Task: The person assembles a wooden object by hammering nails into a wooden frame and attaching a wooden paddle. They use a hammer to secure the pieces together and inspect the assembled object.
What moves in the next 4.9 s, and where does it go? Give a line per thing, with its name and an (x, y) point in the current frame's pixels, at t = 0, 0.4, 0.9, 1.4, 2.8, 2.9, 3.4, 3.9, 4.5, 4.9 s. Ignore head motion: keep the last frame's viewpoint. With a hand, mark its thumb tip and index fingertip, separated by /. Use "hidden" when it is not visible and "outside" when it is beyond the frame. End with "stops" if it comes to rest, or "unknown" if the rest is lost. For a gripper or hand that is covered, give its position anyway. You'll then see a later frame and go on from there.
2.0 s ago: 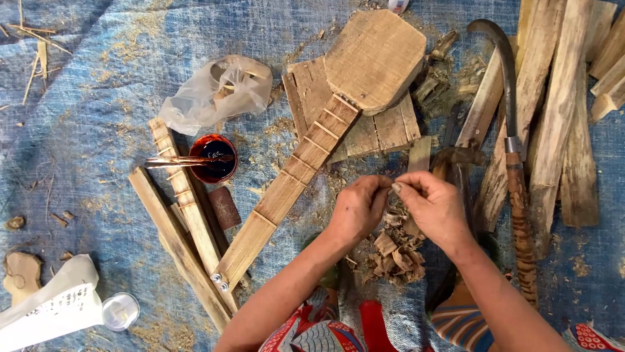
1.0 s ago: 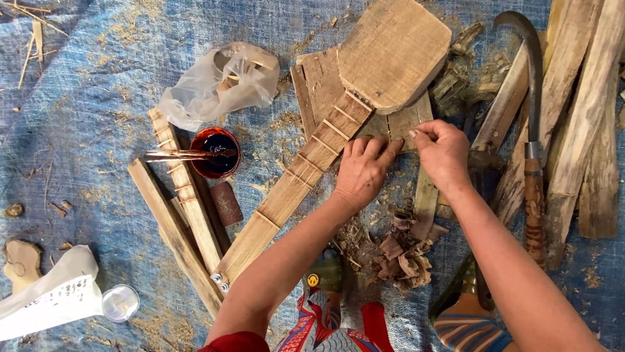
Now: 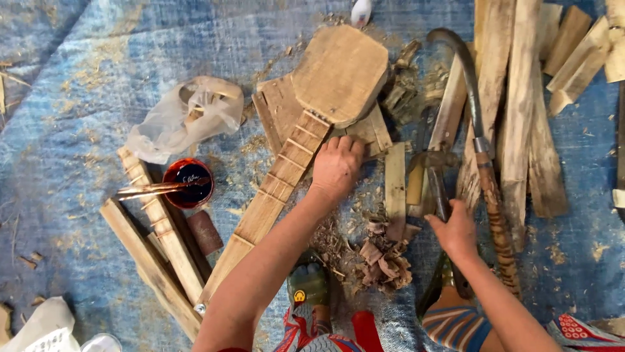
claw hammer with dark handle: (442, 203) (446, 203) (483, 192) outside outside outside outside outside (619, 207) (609, 206)
small metal nail: hidden hidden hidden (438, 156) (550, 160) stops
left hand: (359, 149)/(360, 144) (364, 152)/(363, 144) (365, 152)/(360, 149) (422, 161)/(425, 154) (544, 161)/(545, 157) (538, 162)/(540, 160) (542, 160)/(540, 157) (543, 163)/(545, 158) stops
right hand: (428, 215)/(452, 203) (431, 207)/(452, 194) (447, 203)/(453, 194) (588, 166)/(595, 145) (550, 210)/(555, 207) (551, 206)/(552, 204) (542, 207)/(546, 204) (555, 206)/(567, 202) (548, 207)/(559, 198) (545, 207)/(559, 195)

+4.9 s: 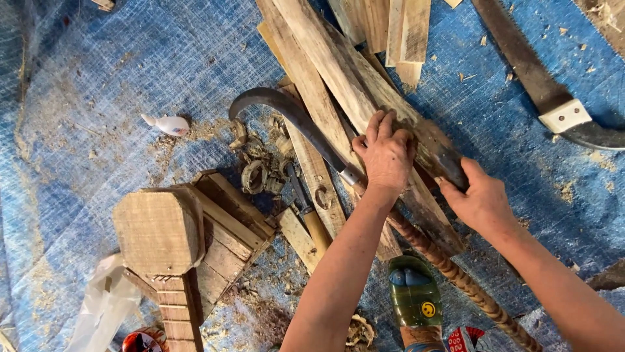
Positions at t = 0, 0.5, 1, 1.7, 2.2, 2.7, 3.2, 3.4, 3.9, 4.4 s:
claw hammer with dark handle: (462, 183) (467, 183) (462, 184) (482, 185) (489, 191) (492, 191) (499, 182) (473, 185) (464, 170) (464, 170)
small metal nail: (416, 137) (417, 138) (416, 138) (416, 139) (416, 140) (430, 151) (448, 167) (448, 192) (436, 187) (436, 185)
left hand: (412, 146)/(408, 141) (412, 144)/(408, 140) (412, 144)/(408, 141) (410, 147)/(408, 140) (409, 146)/(408, 139) (413, 154)/(420, 141) (445, 180)/(458, 157) (439, 191)/(446, 179) (421, 193)/(428, 184) (417, 190)/(414, 185)
right hand: (447, 184)/(456, 160) (451, 183)/(462, 163) (447, 186)/(459, 163) (460, 185)/(473, 164) (466, 189)/(477, 175) (468, 190)/(479, 178) (483, 181)/(497, 161) (455, 173)/(480, 152) (457, 199)/(449, 179) (454, 191)/(450, 175)

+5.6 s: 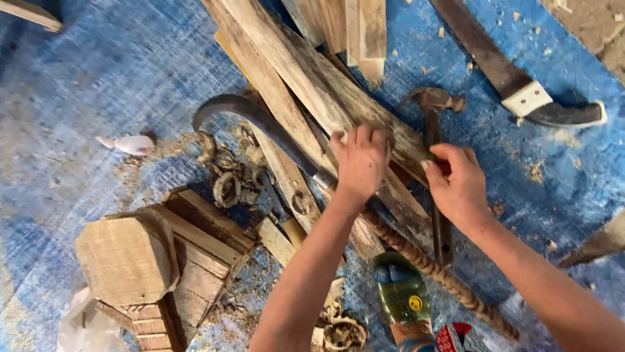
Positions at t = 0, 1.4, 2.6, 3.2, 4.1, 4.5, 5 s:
claw hammer with dark handle: (436, 161) (442, 187) (474, 180) (475, 182) stops
left hand: (386, 142)/(381, 142) (383, 138)/(379, 134) (384, 128)/(390, 126) (390, 131)/(390, 130) (401, 128)/(406, 112) (409, 129)/(408, 124) (383, 142)/(389, 136)
right hand: (428, 162)/(435, 148) (429, 187)/(436, 185) (455, 182)/(464, 179) (455, 183)/(466, 182) (456, 188)/(469, 183) stops

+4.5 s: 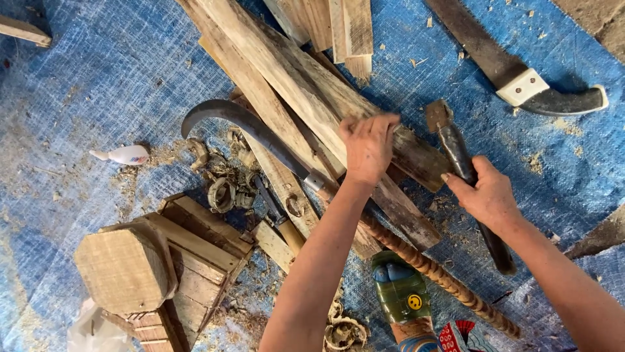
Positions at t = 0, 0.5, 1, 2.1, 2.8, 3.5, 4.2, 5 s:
claw hammer with dark handle: (467, 177) (467, 177) (467, 176) (439, 177) (433, 181) (440, 176) (434, 180) (436, 181)
left hand: (396, 123)/(395, 118) (371, 137)/(377, 130) (364, 129)/(361, 125) (374, 136)/(370, 131) (367, 141)/(366, 133) stops
right hand: (449, 182)/(460, 173) (448, 182)/(461, 171) (449, 181)/(461, 171) (422, 186)/(430, 183) (416, 189)/(425, 186) (422, 184)/(429, 180) (419, 189)/(425, 180) (423, 193)/(435, 189)

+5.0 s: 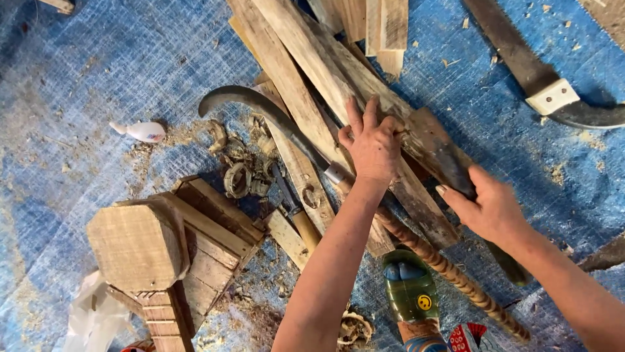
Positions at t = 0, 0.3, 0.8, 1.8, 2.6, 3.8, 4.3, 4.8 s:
claw hammer with dark handle: (461, 186) (473, 180) (491, 155) (479, 161) (415, 171) hidden hidden hidden
small metal nail: (404, 131) (409, 131) hidden hidden hidden outside (138, 291) (147, 285)
left hand: (396, 138)/(397, 132) (402, 139)/(403, 133) (408, 150)/(407, 147) (407, 134)/(404, 125) (310, 252)/(317, 235) outside (144, 307)/(146, 297) (160, 305)/(150, 288)
right hand: (446, 196)/(459, 193) (456, 184)/(468, 181) (478, 159)/(491, 153) (476, 160)/(484, 159) (418, 186)/(422, 164) outside (140, 290)/(139, 288) (149, 283)/(149, 281)

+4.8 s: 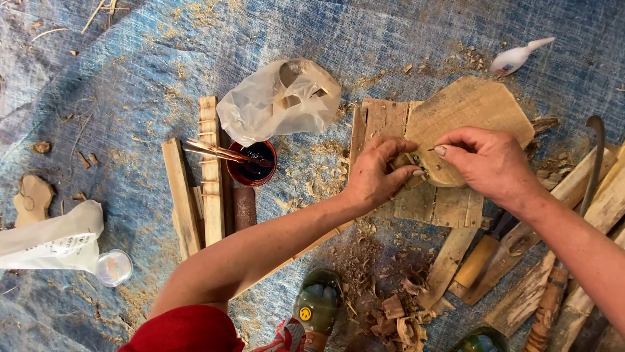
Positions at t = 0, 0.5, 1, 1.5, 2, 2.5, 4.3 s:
left hand: (419, 175)/(413, 148) (423, 173)/(415, 149) (423, 173)/(416, 150) (413, 148)/(417, 141) (426, 157)/(424, 149) (427, 152)/(427, 146) (435, 150)/(434, 146)
right hand: (444, 154)/(437, 149) (443, 154)/(437, 150) (444, 154)/(438, 151) (445, 154)/(437, 152) (441, 155)/(436, 151) (440, 153)/(436, 144) outside

